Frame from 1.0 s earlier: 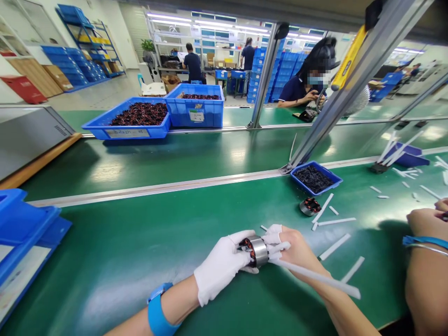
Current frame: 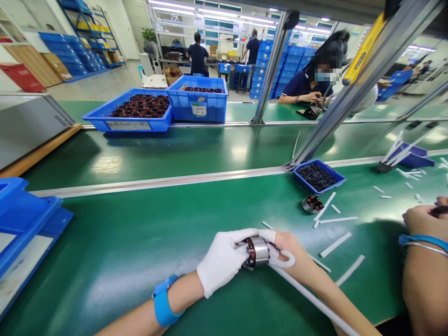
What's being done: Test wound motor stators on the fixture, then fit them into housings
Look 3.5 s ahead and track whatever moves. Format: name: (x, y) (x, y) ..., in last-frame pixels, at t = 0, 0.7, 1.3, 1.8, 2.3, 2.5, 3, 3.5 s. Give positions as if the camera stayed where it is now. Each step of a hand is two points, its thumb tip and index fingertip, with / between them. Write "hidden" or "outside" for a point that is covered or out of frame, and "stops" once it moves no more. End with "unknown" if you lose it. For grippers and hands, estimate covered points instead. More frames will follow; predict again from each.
wound motor stator with white sleeved leads: (257, 252) (259, 257) (248, 246) (242, 237) (258, 243) (256, 244) (254, 243) (254, 247)
left hand: (246, 253)/(263, 234) (250, 255)/(269, 241) (251, 241)/(255, 222) (249, 242)/(253, 223) (261, 246)/(259, 225) (260, 244)/(258, 225) unknown
right hand: (267, 249)/(257, 252) (271, 254)/(268, 261) (294, 236)/(291, 233) (293, 242)/(288, 243) (268, 246)/(265, 246) (266, 246)/(265, 246) (283, 239)/(276, 234) (388, 218)/(398, 232)

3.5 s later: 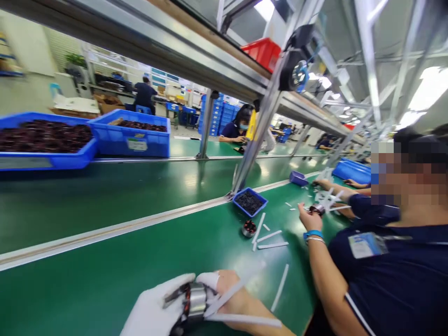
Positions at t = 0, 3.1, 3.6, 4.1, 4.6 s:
wound motor stator with white sleeved leads: (195, 302) hidden hidden (192, 285) (201, 277)
right hand: (288, 230)/(296, 239) (277, 239)/(275, 243) unknown

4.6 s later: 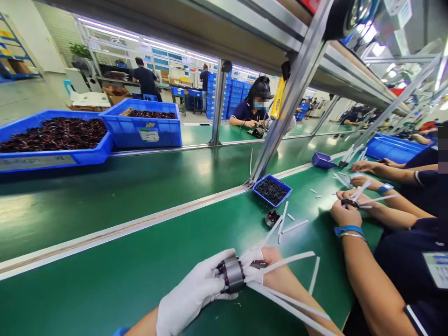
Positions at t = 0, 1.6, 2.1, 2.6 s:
wound motor stator with white sleeved leads: (232, 274) (233, 275) (237, 277) (235, 286)
right hand: (252, 260)/(246, 251) (325, 201)/(327, 210) (329, 203)/(321, 205) unknown

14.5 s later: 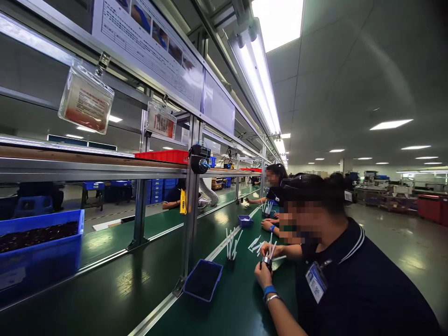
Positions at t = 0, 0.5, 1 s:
left hand: (268, 263)/(271, 258) (250, 276)/(245, 266) (264, 266)/(268, 266)
right hand: (274, 291)/(258, 286) (291, 215)/(282, 207) (302, 206)/(286, 212)

